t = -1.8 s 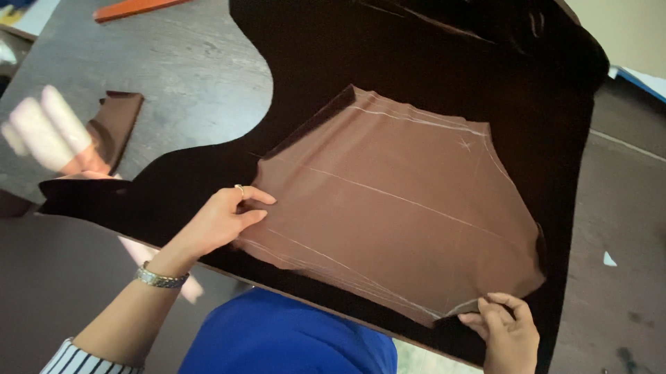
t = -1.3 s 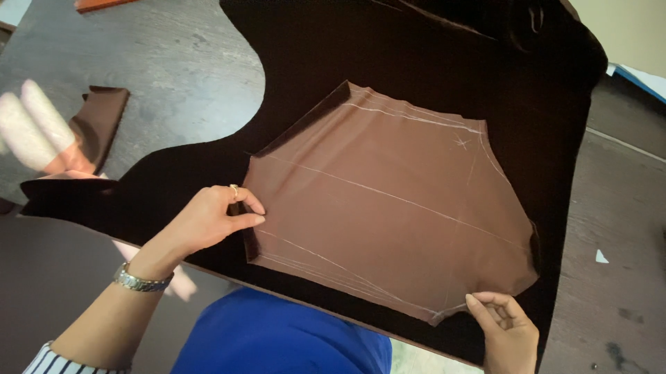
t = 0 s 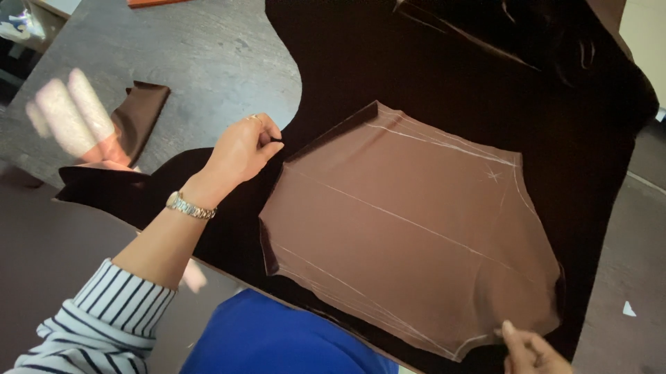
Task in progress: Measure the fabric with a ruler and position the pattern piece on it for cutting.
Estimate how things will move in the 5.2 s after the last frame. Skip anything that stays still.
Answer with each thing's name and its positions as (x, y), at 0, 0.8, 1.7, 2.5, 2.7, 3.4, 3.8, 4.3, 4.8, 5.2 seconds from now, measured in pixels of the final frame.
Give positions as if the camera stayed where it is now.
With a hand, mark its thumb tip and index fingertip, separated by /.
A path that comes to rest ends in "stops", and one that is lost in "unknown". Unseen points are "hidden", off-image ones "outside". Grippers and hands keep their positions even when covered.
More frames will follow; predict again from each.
brown chalk-marked sleeve pattern piece: (411, 223) (378, 207) (375, 206) (375, 204) (375, 205) (372, 202) (372, 203) (395, 207) (408, 213) (413, 215)
left hand: (279, 146)/(275, 142) (269, 168)/(265, 175) (269, 175)/(265, 175) (268, 170)/(268, 167) (269, 170)/(273, 168) (274, 171)/(268, 175) (270, 170)/(268, 166) (284, 170)/(279, 161) (351, 196)/(354, 152) (370, 192)/(357, 140)

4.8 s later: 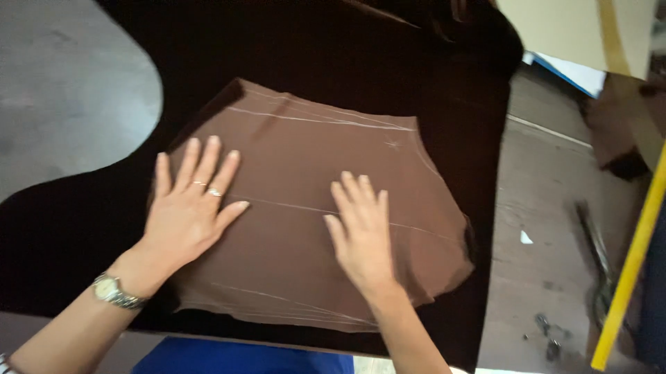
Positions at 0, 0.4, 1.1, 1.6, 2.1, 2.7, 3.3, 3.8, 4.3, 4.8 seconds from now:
brown chalk-marked sleeve pattern piece: (310, 210) (317, 210) (329, 195) (351, 209) (350, 216) (340, 219) stops
left hand: (244, 205)/(235, 155) (264, 197)/(234, 141) (471, 218)/(473, 214) (490, 223)/(489, 224) (490, 240)/(501, 219) (422, 297)/(421, 287) (428, 309)/(421, 299) (427, 305)/(420, 299) (467, 253)/(484, 248) (419, 320)/(431, 292)
right hand: (332, 216)/(336, 184) (513, 256)/(516, 249) (502, 272)/(499, 273) (492, 268)/(488, 275) (483, 265)/(485, 273) (476, 263)/(484, 269) (486, 273)/(485, 276) (480, 263)/(492, 267) (494, 271)/(494, 270) (491, 266)/(491, 269)

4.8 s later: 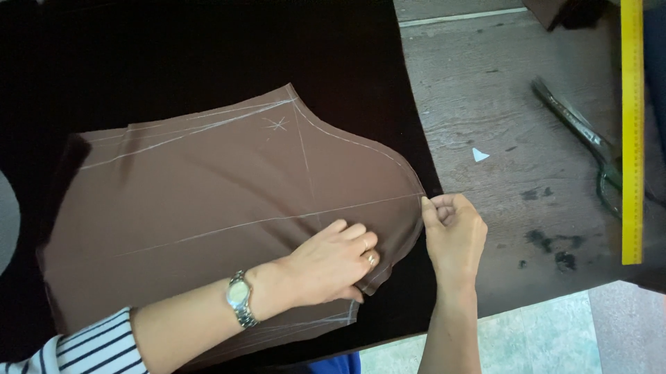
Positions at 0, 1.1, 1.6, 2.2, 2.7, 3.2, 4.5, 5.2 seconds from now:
left hand: (360, 297)/(364, 262) (363, 295)/(358, 272) (326, 264)/(324, 254) (104, 210)/(105, 194) (78, 157)/(64, 155) (72, 156)/(35, 137) (170, 278)/(172, 265) (92, 140)/(70, 137)
right hand: (428, 203)/(431, 206) (428, 201)/(429, 211) (435, 205)/(442, 199) (374, 241)/(372, 241) (314, 180)/(321, 180) (271, 99)/(290, 84) (300, 85)/(305, 83) (287, 96)/(295, 81)

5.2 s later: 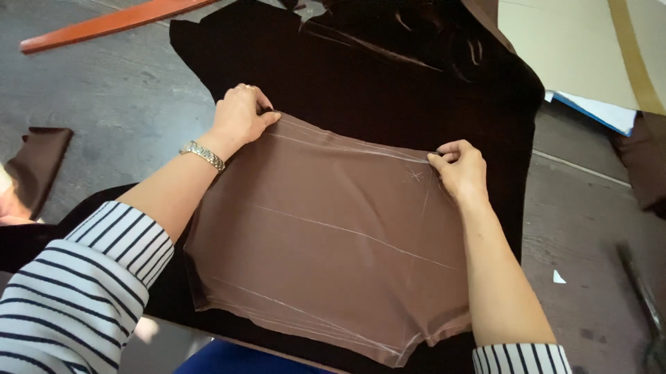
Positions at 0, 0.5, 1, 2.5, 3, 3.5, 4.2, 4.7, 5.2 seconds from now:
left hand: (276, 118)/(266, 109) (267, 103)/(262, 106) (254, 104)/(259, 92) (222, 323)/(219, 296) (225, 301)/(213, 297) (206, 296)/(201, 296) (206, 294)/(193, 295) (227, 289)/(211, 283) (184, 190)/(179, 195)
right hand: (432, 160)/(442, 152) (439, 153)/(440, 149) (459, 155)/(454, 147) (403, 365)/(400, 350) (402, 356)/(401, 355) (397, 362)/(394, 361) (387, 362)/(384, 360) (395, 354)/(398, 345) (391, 287)/(388, 282)

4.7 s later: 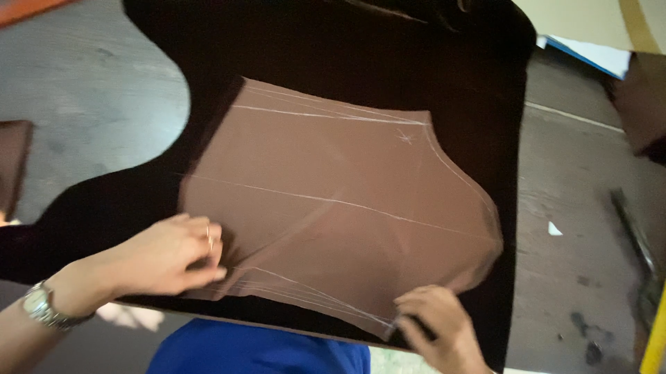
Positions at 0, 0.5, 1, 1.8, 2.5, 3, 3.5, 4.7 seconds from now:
brown chalk-marked sleeve pattern piece: (338, 202) (331, 199) (326, 199) (328, 197) (337, 198) (337, 201) (340, 201) (291, 193)
left hand: (221, 274)/(203, 270) (161, 177)/(156, 183) (188, 173)/(179, 183) (194, 176)/(183, 181) (203, 181)/(199, 158) (185, 176)/(196, 164) (170, 171)/(168, 153) (171, 230)/(163, 212)
right hand: (398, 320)/(400, 311) (389, 256)/(385, 251) (323, 258)/(320, 249) (344, 252)/(344, 242) (424, 228)/(443, 201) (423, 228)/(443, 201) (428, 217)/(441, 192) (234, 88)/(225, 84)

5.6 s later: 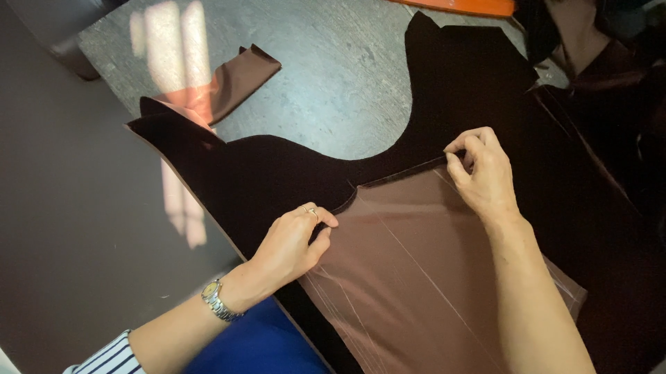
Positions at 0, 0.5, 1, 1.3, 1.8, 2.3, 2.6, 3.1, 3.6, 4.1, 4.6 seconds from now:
brown chalk-marked sleeve pattern piece: (429, 280) (431, 282) (432, 280) (434, 278) (449, 299) (457, 313) (458, 319) (459, 318) (463, 321) (465, 319) (454, 310)
left hand: (326, 232)/(332, 227) (341, 206)/(334, 204) (348, 200)/(338, 203) (347, 196)/(335, 205) (348, 203)/(343, 191) (329, 275)/(324, 237) (325, 279)/(323, 244) (320, 277)/(316, 248) (310, 256)/(316, 259) (309, 266)/(318, 268) (301, 266)/(309, 267)
right hand: (449, 160)/(446, 154) (446, 168)/(444, 159) (447, 160)/(444, 152) (444, 157)/(443, 150) (473, 248)/(471, 241) (412, 344)/(409, 334) outside outside outside outside outside

